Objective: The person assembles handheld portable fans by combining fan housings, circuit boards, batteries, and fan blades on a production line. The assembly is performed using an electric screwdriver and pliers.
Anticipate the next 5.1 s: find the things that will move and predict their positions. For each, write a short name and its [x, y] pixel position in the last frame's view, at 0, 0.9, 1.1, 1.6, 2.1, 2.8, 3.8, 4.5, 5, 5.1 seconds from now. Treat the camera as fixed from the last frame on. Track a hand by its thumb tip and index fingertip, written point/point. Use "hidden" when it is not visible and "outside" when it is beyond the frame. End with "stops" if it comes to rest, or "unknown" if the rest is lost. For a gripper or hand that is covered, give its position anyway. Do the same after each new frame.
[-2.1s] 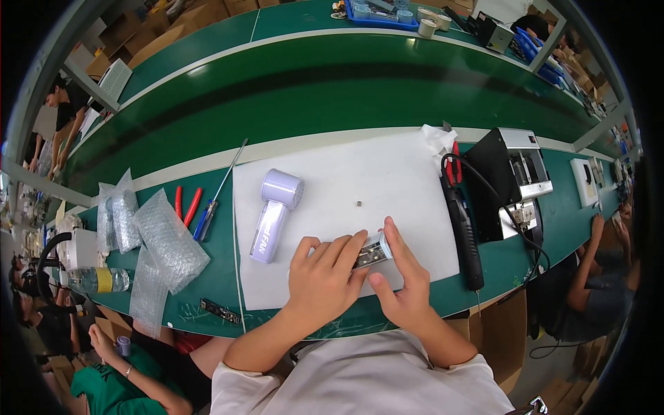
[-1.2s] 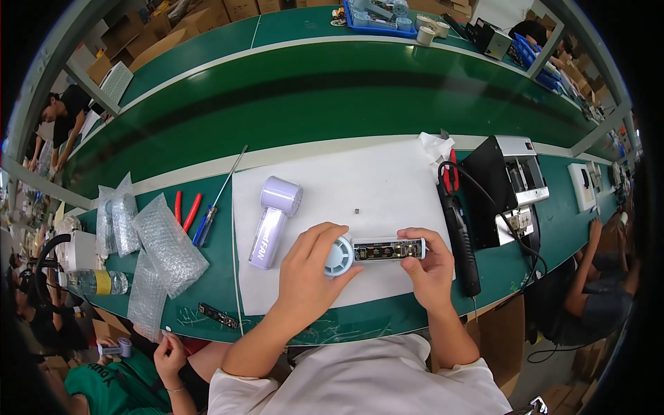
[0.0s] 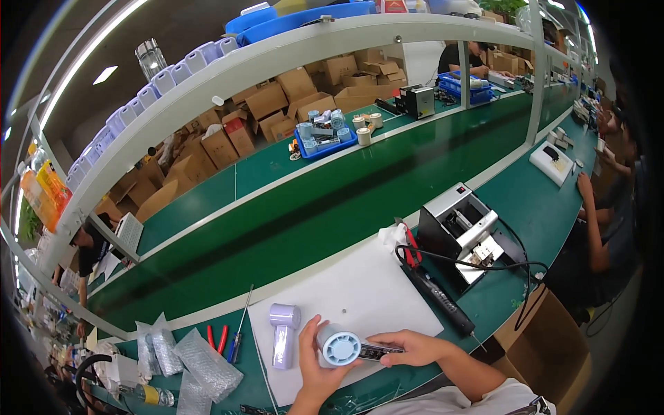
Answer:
light blue handheld fan: [356, 350] [329, 333] [321, 333] [340, 346] [325, 369] [317, 370] [313, 363] [312, 356] [309, 368] [316, 366]
white foam sheet: [342, 316] [342, 316] [342, 316] [340, 323] [328, 323] [323, 327] [343, 321] stops
left hand: [362, 357]/[314, 321] [323, 331]/[323, 317] [315, 329]/[318, 318] [337, 343]/[327, 325] [318, 366]/[323, 352] [300, 363]/[319, 354] [306, 352]/[324, 347] [314, 335]/[329, 333] [300, 359]/[314, 352] [303, 361]/[316, 351]
right hand: [379, 363]/[364, 344] [393, 363]/[396, 333] [397, 360]/[398, 330] [427, 318]/[430, 285] [402, 350]/[394, 319] [390, 356]/[385, 319] [439, 327]/[448, 300] [454, 300]/[475, 278] [451, 292]/[486, 269] [452, 290]/[485, 269]

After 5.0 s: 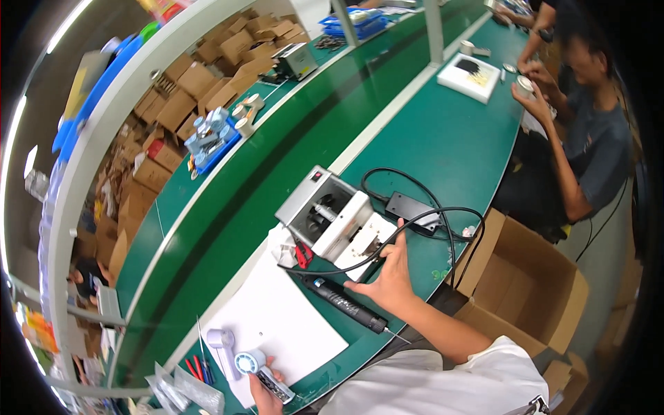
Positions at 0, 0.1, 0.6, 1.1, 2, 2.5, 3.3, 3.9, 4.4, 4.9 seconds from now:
light blue handheld fan: [260, 373] [263, 371] [264, 372] [268, 369] [237, 394] [249, 387] [249, 388] [242, 390] hidden hidden
black electric screwdriver: [347, 304] [347, 304] [347, 304] [340, 294] hidden hidden hidden [333, 272] stops
black and silver screw feeder machine: [334, 221] [337, 220] [371, 205] [359, 206] stops
left hand: [248, 370]/[261, 358] [249, 371]/[260, 358] [254, 373]/[260, 357] [259, 369]/[260, 352] [230, 396]/[236, 385] [240, 386]/[247, 375] [239, 390]/[246, 378] [233, 390]/[244, 378] [232, 362]/[241, 353] [236, 357]/[242, 353]
right hand: [352, 283]/[384, 251] [354, 280]/[384, 250] [389, 262]/[424, 225] [343, 296]/[351, 290] [331, 280]/[306, 250] [326, 288]/[307, 251] [303, 284]/[302, 247] [285, 278]/[294, 241] stops

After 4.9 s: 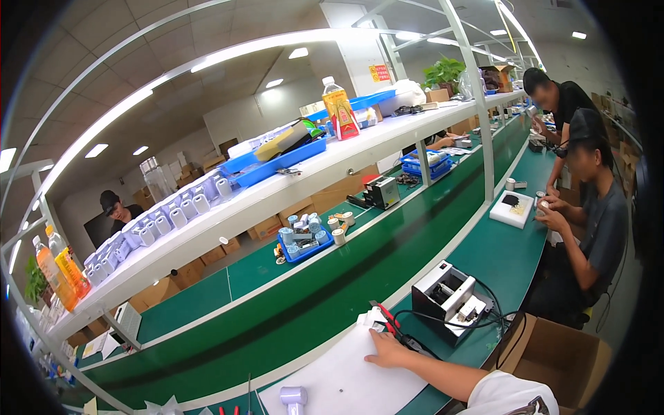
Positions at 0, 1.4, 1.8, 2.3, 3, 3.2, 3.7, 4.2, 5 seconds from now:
purple handheld fan: [295, 402] [304, 402] [277, 408] outside outside outside outside outside outside
white foam sheet: [344, 384] [345, 402] [345, 403] [336, 324] [344, 294] [366, 292] [373, 368] [333, 404] [347, 401]
empty bubble wrap bag: outside outside outside outside outside outside outside outside [222, 409]
right hand: [366, 359]/[373, 331] [393, 376]/[386, 361] [387, 374]/[382, 364] [401, 303]/[396, 296] [414, 278]/[410, 277] [424, 280]/[423, 279] [404, 335]/[398, 325] outside outside/[221, 407]

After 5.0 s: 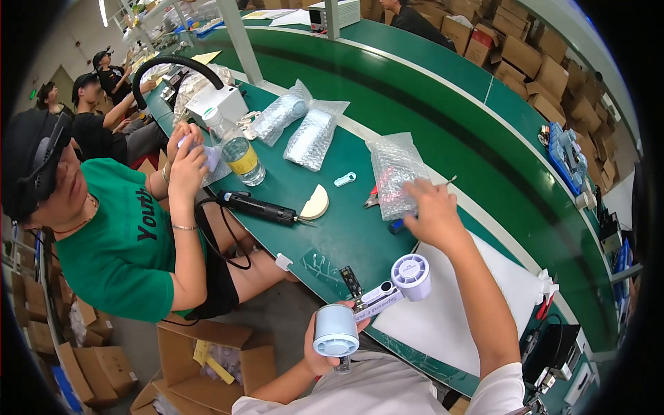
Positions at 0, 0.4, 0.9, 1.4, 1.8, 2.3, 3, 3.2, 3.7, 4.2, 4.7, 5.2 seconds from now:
light blue handheld fan: [337, 334] [345, 334] [352, 319] [388, 309] [477, 281] [488, 273] [491, 282] [489, 284] [488, 281] [478, 287] [483, 275] [492, 276]
purple handheld fan: [394, 288] [397, 294] [397, 281] [402, 265] [394, 269] stops
empty bubble wrap bag: [399, 174] [379, 163] stops
small light blue cover panel: [344, 179] [384, 202] [437, 234] [485, 265] [482, 314] [489, 314] [491, 302] [491, 302] [495, 301] [498, 299] [501, 290] [496, 295]
left hand: [335, 359]/[340, 303] [341, 359]/[346, 306] [343, 318]/[357, 288] [386, 306]/[386, 281] [472, 266]/[486, 279] [487, 261]/[493, 263] [484, 271]/[494, 276] [481, 274]/[491, 279] [482, 276]/[484, 263] [489, 299]/[483, 275] [496, 290]/[492, 273] [498, 295]/[492, 266]
right hand: [415, 204]/[410, 177] [341, 185]/[341, 176] [338, 183]/[330, 176] [491, 272]/[499, 251] [484, 322]/[492, 307] [486, 324]/[493, 310] [486, 314]/[502, 299] [485, 314]/[501, 298] [489, 311]/[505, 295] [492, 308]/[505, 297] [496, 301]/[509, 288] [493, 307]/[508, 294]

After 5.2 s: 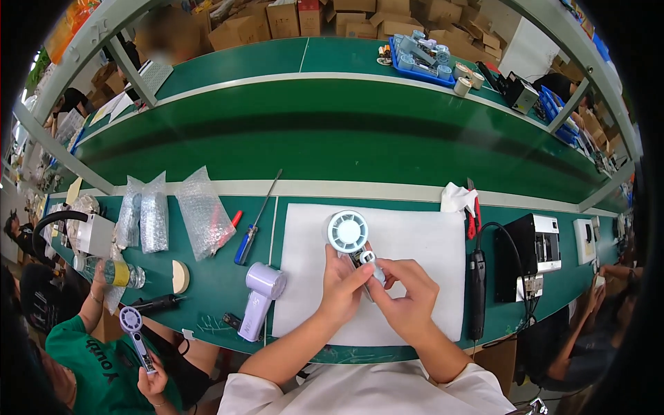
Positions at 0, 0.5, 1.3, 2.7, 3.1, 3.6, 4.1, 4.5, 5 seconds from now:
light blue handheld fan: [354, 249] [354, 251] [354, 250] [356, 252] [355, 253] [366, 251] [368, 250] [368, 255] [367, 257]
small light blue cover panel: [371, 265] [367, 266] [369, 268] [373, 270] [374, 271] [382, 267] [383, 266] [385, 272] [383, 275]
left hand: [370, 266]/[352, 237] [373, 270]/[359, 241] [375, 273]/[357, 241] [374, 282]/[355, 240] [372, 282]/[350, 240] [374, 279]/[355, 240] [379, 276]/[355, 237] [381, 285]/[352, 240] [380, 287]/[352, 248]
right hand: [375, 279]/[380, 259] [372, 282]/[376, 265] [373, 284]/[378, 266] [375, 283]/[380, 267] [375, 284]/[381, 266] [383, 280]/[384, 253] [389, 277]/[388, 251] [387, 283]/[387, 259] [384, 286]/[386, 266]

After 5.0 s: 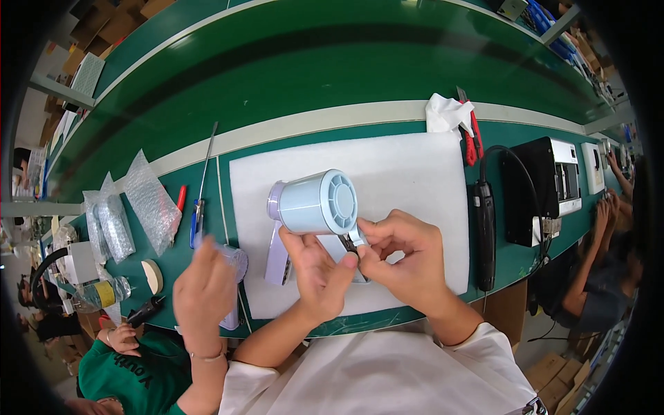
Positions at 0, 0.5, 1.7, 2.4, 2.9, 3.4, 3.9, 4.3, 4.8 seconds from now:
light blue handheld fan: [329, 218] [331, 222] [331, 220] [326, 215] [325, 221] [325, 222] [311, 225] [318, 233] [316, 243]
small light blue cover panel: [356, 239] [357, 242] [356, 237] [350, 235] [337, 242] [335, 244] [330, 261] [337, 266] [338, 275]
left hand: [354, 256]/[306, 209] [353, 251]/[304, 208] [348, 245]/[308, 204] [334, 237]/[307, 203] [330, 245]/[336, 206] [335, 246]/[346, 213] [338, 265]/[317, 195] [345, 272]/[310, 175] [343, 288]/[303, 180]
right hand: [360, 253]/[358, 226] [365, 254]/[364, 240] [367, 258]/[360, 231] [366, 255]/[356, 230] [357, 262]/[351, 223] [346, 275]/[348, 215] [338, 288]/[336, 222] [345, 284]/[355, 216] [344, 290]/[355, 226]

